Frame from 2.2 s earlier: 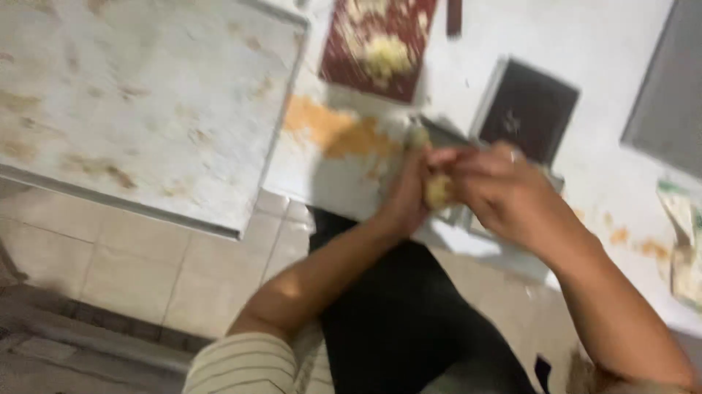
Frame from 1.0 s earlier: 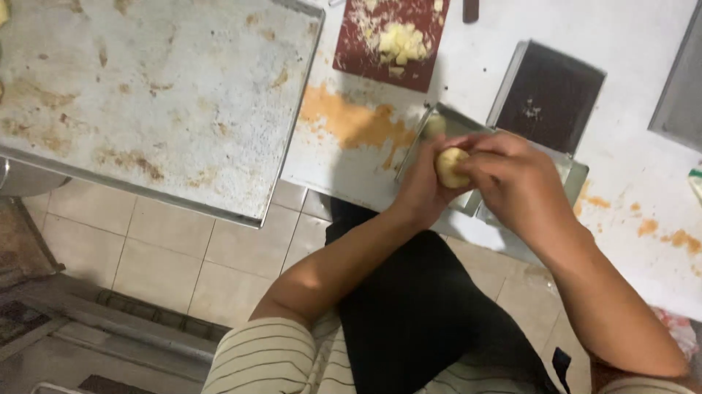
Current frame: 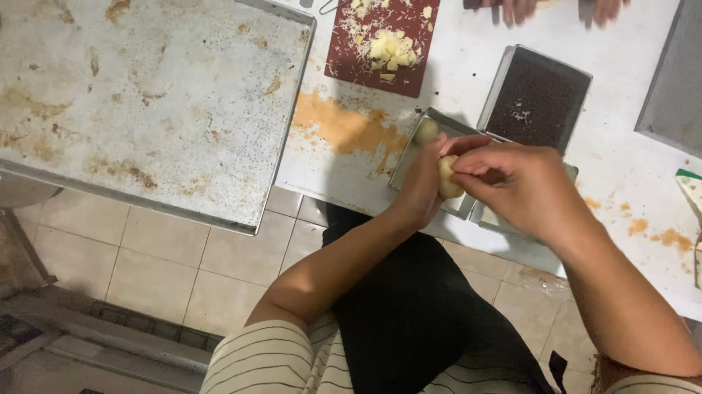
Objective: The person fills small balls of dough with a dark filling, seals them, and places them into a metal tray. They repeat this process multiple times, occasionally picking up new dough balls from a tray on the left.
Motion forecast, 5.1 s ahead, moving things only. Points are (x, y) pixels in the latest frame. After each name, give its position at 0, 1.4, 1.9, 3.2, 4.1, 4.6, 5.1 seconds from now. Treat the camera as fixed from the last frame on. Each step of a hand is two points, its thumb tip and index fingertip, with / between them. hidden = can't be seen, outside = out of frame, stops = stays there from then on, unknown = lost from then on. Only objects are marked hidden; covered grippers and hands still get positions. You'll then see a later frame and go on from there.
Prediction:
pale yellow dough ball: (451, 176) (448, 167) (444, 165) (447, 159) (455, 159) (449, 161) (445, 167)
left hand: (446, 134)/(487, 142) (438, 125)/(478, 130) (438, 119)/(478, 133) (438, 126)/(480, 130) (447, 123)/(485, 135) (444, 126)/(481, 136) (438, 125)/(471, 128)
right hand: (456, 185)/(453, 169) (478, 186)/(459, 164) (477, 174)/(457, 165) (463, 175)/(453, 159) (471, 187)/(472, 161) (478, 171)/(454, 166) (460, 171)/(447, 158)

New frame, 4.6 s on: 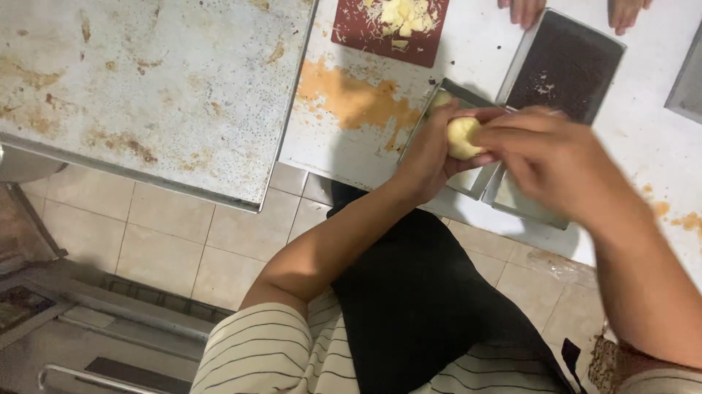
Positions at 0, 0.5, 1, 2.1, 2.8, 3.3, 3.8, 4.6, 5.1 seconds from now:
pale yellow dough ball: (465, 138) (461, 143) (456, 142) (463, 136) (468, 126) (467, 124) (470, 123) (466, 128) (461, 130)
left hand: (461, 99)/(501, 111) (455, 98)/(491, 102) (448, 102)/(485, 105) (462, 94)/(493, 104) (457, 84)/(502, 94) (458, 84)/(503, 93) (465, 90)/(503, 88) (469, 104)/(500, 85) (445, 95)/(492, 82)
right hand: (497, 148)/(471, 142) (478, 148)/(465, 133) (467, 145)/(448, 140) (476, 144)/(461, 138) (467, 155)/(459, 130) (488, 149)/(470, 120) (503, 106)/(496, 104) (462, 148)/(488, 133) (471, 153)/(476, 122)

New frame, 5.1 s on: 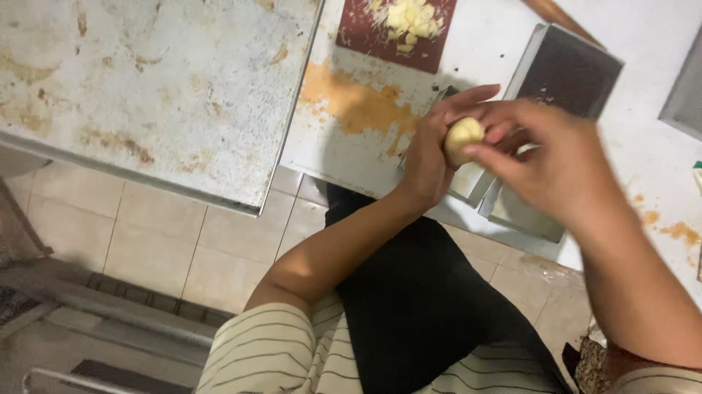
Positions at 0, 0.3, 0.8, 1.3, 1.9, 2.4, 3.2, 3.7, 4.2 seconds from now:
pale yellow dough ball: (464, 140) (460, 141) (454, 142) (454, 144) (448, 146) (448, 148) (452, 147) stops
left hand: (450, 105)/(495, 94) (448, 99)/(494, 96) (444, 107)/(483, 96) (437, 104)/(484, 98) (433, 108)/(480, 97) (435, 106)/(483, 100) (439, 107)/(481, 97) (442, 104)/(488, 106) (432, 99)/(479, 91)
right hand: (474, 163)/(479, 133) (478, 149)/(473, 140) (462, 144)/(458, 134) (463, 147)/(459, 141) (460, 156)/(445, 142) (458, 160)/(451, 150) (457, 155)/(454, 150) (462, 146)/(459, 138) (463, 161)/(447, 153)

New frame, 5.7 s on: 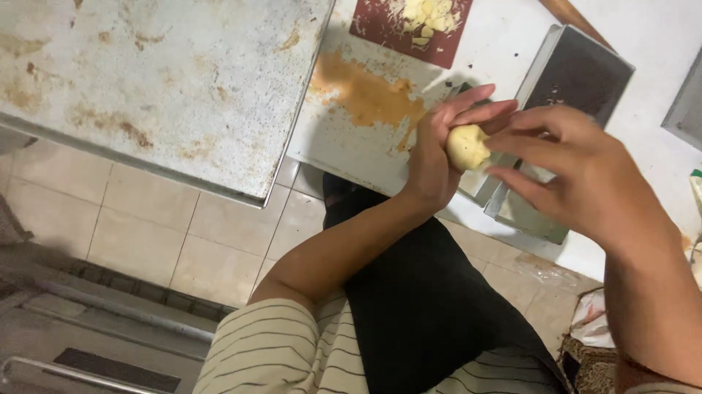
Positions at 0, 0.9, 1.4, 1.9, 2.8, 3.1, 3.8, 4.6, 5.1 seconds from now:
pale yellow dough ball: (468, 147) (465, 153) (435, 150) (426, 154) (433, 137) (430, 126) (445, 154) (455, 152) (441, 152)
left hand: (448, 106)/(491, 90) (434, 101)/(481, 87) (428, 112)/(472, 98) (404, 104)/(457, 95) (419, 98)/(461, 86) (418, 80)/(457, 71) (437, 133)/(444, 127) (431, 172)/(421, 151) (429, 175)/(422, 151)
right hand: (493, 178)/(485, 143) (479, 158)/(473, 154) (433, 158)/(447, 150) (450, 170)/(446, 158) (461, 142)/(441, 128) (425, 163)/(428, 119) (454, 158)/(454, 145) (463, 150)/(467, 143) (434, 166)/(458, 141)

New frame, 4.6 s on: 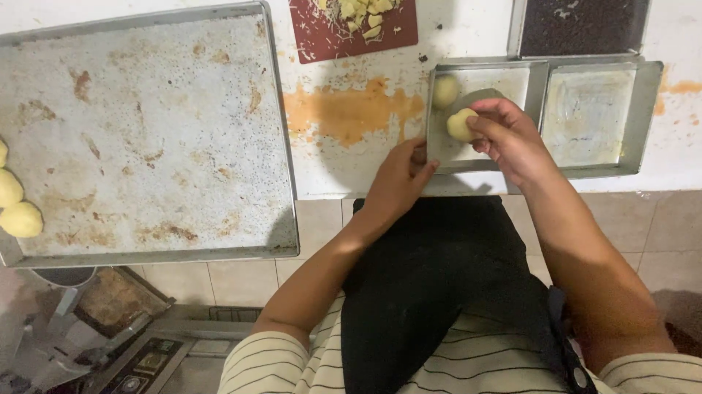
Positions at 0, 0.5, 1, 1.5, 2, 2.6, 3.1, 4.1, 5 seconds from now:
pale yellow dough ball: (463, 125) (447, 130) (444, 128) (444, 135) stops
left hand: (441, 161)/(425, 138) (440, 164)/(426, 138) (441, 161)/(429, 137) (440, 164)/(426, 142) (418, 162)/(414, 141) (432, 222)/(422, 209) (330, 318)/(324, 304) (88, 332)/(81, 316) outside
right hand: (470, 120)/(473, 107) (446, 147)/(462, 109) (438, 145)/(459, 116) (462, 128)/(463, 114) (494, 127)/(496, 115) (524, 173)/(492, 167) (374, 273)/(348, 271) (183, 236)/(179, 230) (8, 227)/(8, 207)

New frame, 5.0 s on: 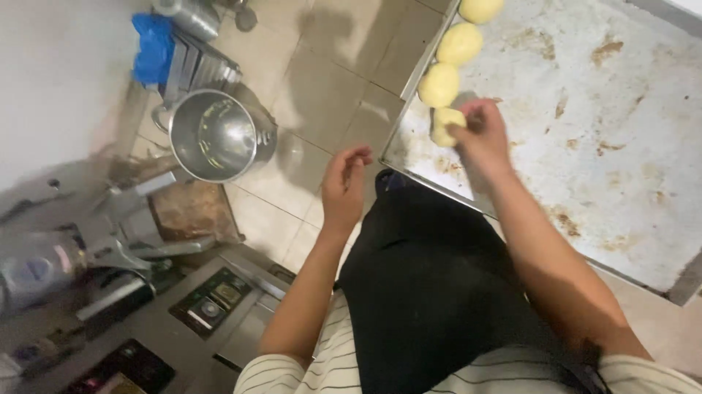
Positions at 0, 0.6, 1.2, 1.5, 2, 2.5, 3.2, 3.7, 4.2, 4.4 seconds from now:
pale yellow dough ball: (448, 127) (512, 163) (684, 281) outside outside outside outside outside outside outside
left hand: (357, 160)/(365, 149) (513, 161)/(512, 136) outside/(692, 255) outside outside outside outside outside outside outside
right hand: (442, 130)/(457, 113) (548, 150)/(525, 148) outside outside outside outside outside outside outside outside

